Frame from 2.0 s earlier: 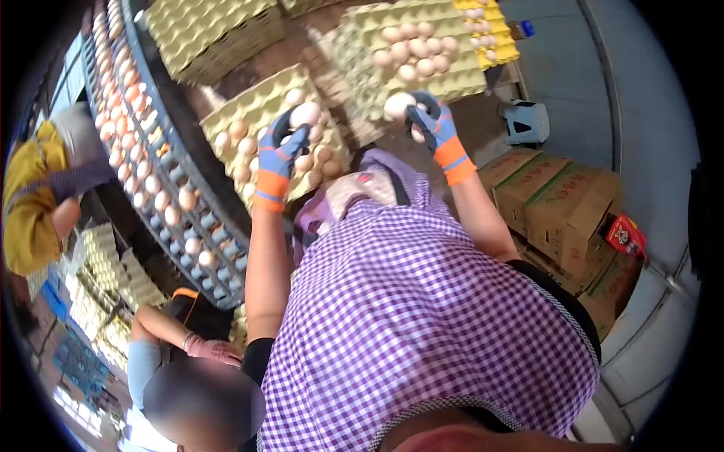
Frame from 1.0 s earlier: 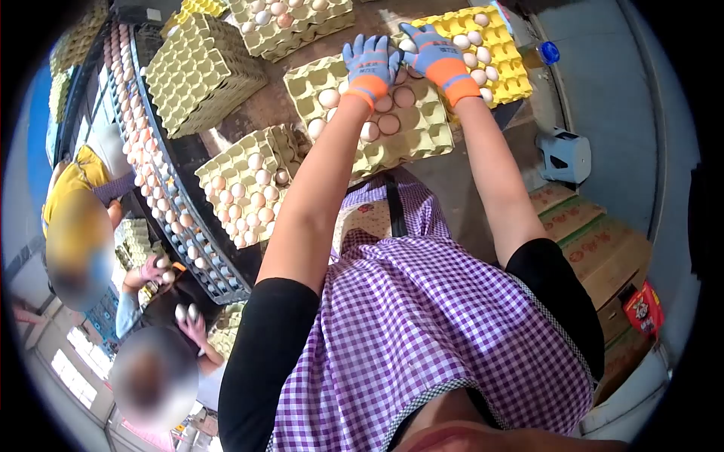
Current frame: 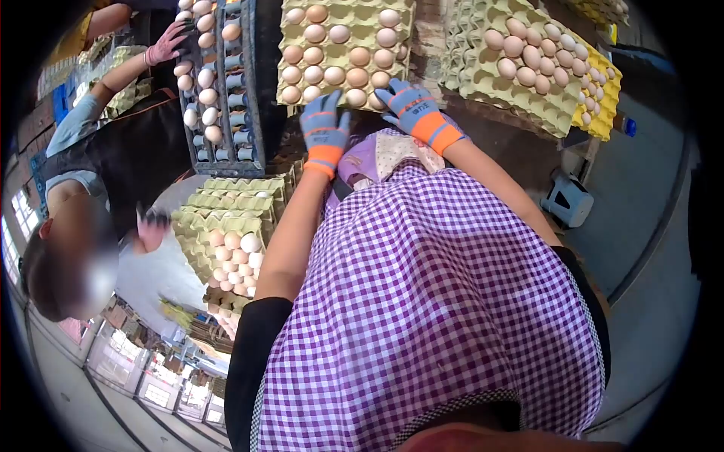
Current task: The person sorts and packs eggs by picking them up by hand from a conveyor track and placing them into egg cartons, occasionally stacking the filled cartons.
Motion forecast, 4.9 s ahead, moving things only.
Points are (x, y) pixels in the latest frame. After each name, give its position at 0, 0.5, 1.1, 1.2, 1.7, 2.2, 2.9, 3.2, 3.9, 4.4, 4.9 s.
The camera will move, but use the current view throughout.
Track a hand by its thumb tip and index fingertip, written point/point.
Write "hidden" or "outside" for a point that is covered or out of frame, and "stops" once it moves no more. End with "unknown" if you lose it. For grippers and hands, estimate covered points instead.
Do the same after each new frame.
brown egg: (358, 78) hidden hidden hidden (310, 120) (313, 105) (520, 25) (514, 22) hidden hidden hidden
handful of pale eggs: hidden hidden (298, 54) (299, 54) (323, 89) (337, 78) (533, 17) (528, 18) (528, 18) (528, 18) hidden
handful of brown and white eggs: hidden hidden hidden hidden hidden hidden hidden hidden (328, 10) (415, 20) outside
left hand: (350, 113)/(341, 91) (363, 82)/(357, 72) (367, 76)/(364, 70) (370, 78)/(365, 69) (290, 133)/(296, 109) (306, 112)/(301, 88) (536, 35)/(534, 15) (472, 57)/(460, 29) (310, 16)/outside (319, 25)/(319, 4) (429, 17)/outside
right hand: (388, 115)/(383, 93) (383, 109)/(384, 85) (298, 61)/(283, 47) (297, 62)/(282, 49) (319, 85)/(320, 73) (338, 96)/(344, 82) (542, 20)/(548, 15) (544, 16)/(545, 2) (327, 16)/outside outside outside

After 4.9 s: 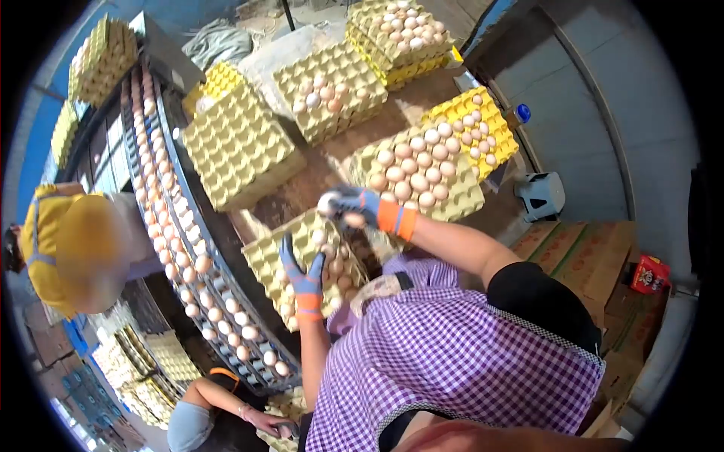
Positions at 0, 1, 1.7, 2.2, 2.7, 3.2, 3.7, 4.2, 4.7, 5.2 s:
handful of pale eggs: hidden hidden (303, 299) (291, 285) (284, 289) (182, 272) hidden hidden hidden hidden
handful of pinkish eggs: hidden (296, 263) (296, 263) (295, 263) (210, 262) (186, 220) hidden hidden hidden hidden
handful of pale eggs: hidden hidden hidden hidden hidden (280, 271) (280, 271) (292, 258) (295, 272) (348, 255)
handful of brown eggs: hidden hidden hidden hidden hidden (308, 238) (308, 238) (323, 223) (335, 217) (336, 223)
left hand: (319, 257)/(292, 239) (326, 293)/(308, 287) (311, 303)/(303, 296) (302, 290)/(285, 287) (291, 287)/(280, 291) (183, 265)/(173, 269) (171, 243)/(159, 248) (292, 265)/(285, 250) (299, 266)/(294, 257) (339, 244)/(335, 241)
right hand: (333, 195)/(323, 196) (327, 195)/(310, 186) (313, 271)/(304, 266) (298, 274)/(290, 263) (213, 274)/(198, 261) (183, 226)/(174, 221) (230, 220)/(220, 208) (330, 225)/(313, 215) (328, 222)/(323, 213) (342, 229)/(328, 218)

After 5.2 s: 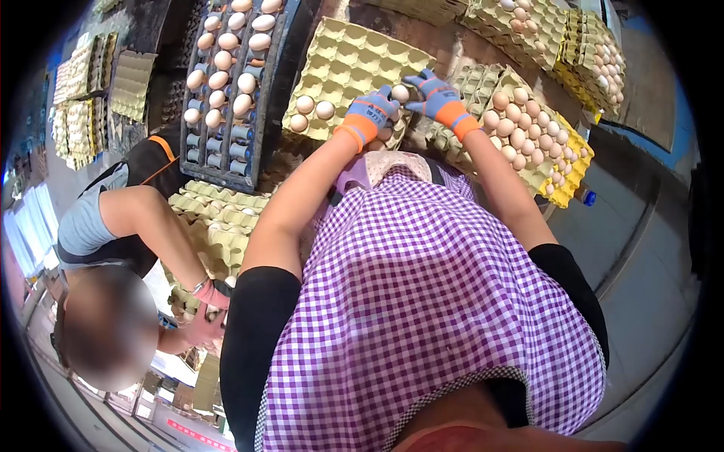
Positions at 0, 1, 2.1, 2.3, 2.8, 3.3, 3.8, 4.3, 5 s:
handful of brown eggs: (412, 94) outside hidden hidden hidden hidden hidden hidden hidden
handful of pale eggs: hidden hidden hidden (291, 113) (295, 127) (292, 166) (350, 146) (346, 147) (234, 120)
handful of pinkish eggs: (316, 107) (316, 107) (316, 107) (316, 107) (313, 114) (300, 108) (369, 98) (376, 142) (252, 79)
left hand: (387, 113)/(387, 106) outside outside (297, 114)/(287, 99) (304, 132)/(287, 119) (290, 149)/(293, 147) (354, 158)/(342, 138) (349, 155)/(336, 141) (241, 124)/(223, 122)
right hand: (409, 105)/(408, 82) outside (425, 22)/(423, 10) (384, 86)/(383, 70) (324, 125)/(323, 107) (309, 115)/(295, 101) (360, 92)/(349, 77) (382, 137)/(374, 133) (255, 91)/(245, 72)

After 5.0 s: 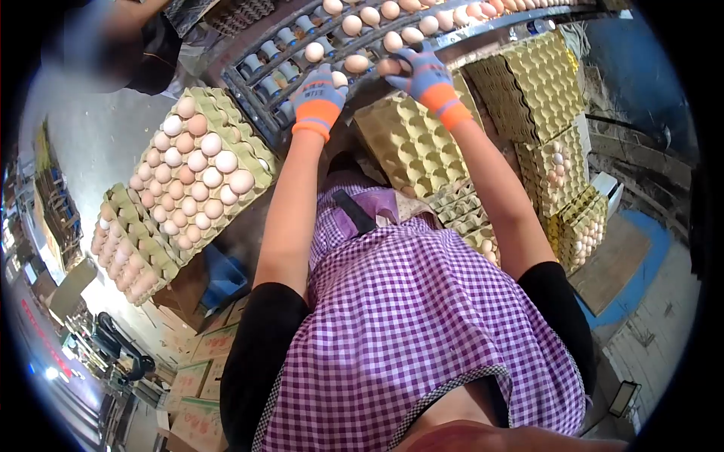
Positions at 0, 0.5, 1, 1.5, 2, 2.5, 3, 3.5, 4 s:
green cardboard egg tray: (416, 141) (416, 141) (416, 141) (416, 141) (416, 141) (431, 135) (561, 81) (533, 96) (537, 81)
handful of pale eggs: (337, 80) (319, 87) hidden hidden hidden hidden hidden hidden hidden
handful of pinkish eggs: (391, 68) (348, 67) hidden hidden hidden hidden hidden hidden hidden
pale pink egg: hidden hidden (301, 98) (318, 100) hidden hidden hidden hidden hidden
cream egg: hidden hidden (411, 181) (418, 201) (299, 83) (331, 89) hidden hidden hidden
left hand: (345, 89)/(327, 72) (313, 60)/(293, 42) (325, 139)/(313, 126) (404, 208)/(416, 192) (307, 79)/(287, 65) (383, 124)/(370, 96) (381, 140)/(360, 111) (335, 180)/(319, 159) (357, 158)/(355, 144)
right hand: (391, 81)/(397, 59) (343, 39)/(332, 28) (320, 97)/(314, 82) (468, 177)/(477, 164) (419, 195)/(437, 163) (416, 193)/(427, 160) (559, 135)/(583, 102) (549, 125)/(561, 104) (543, 106)/(554, 91)

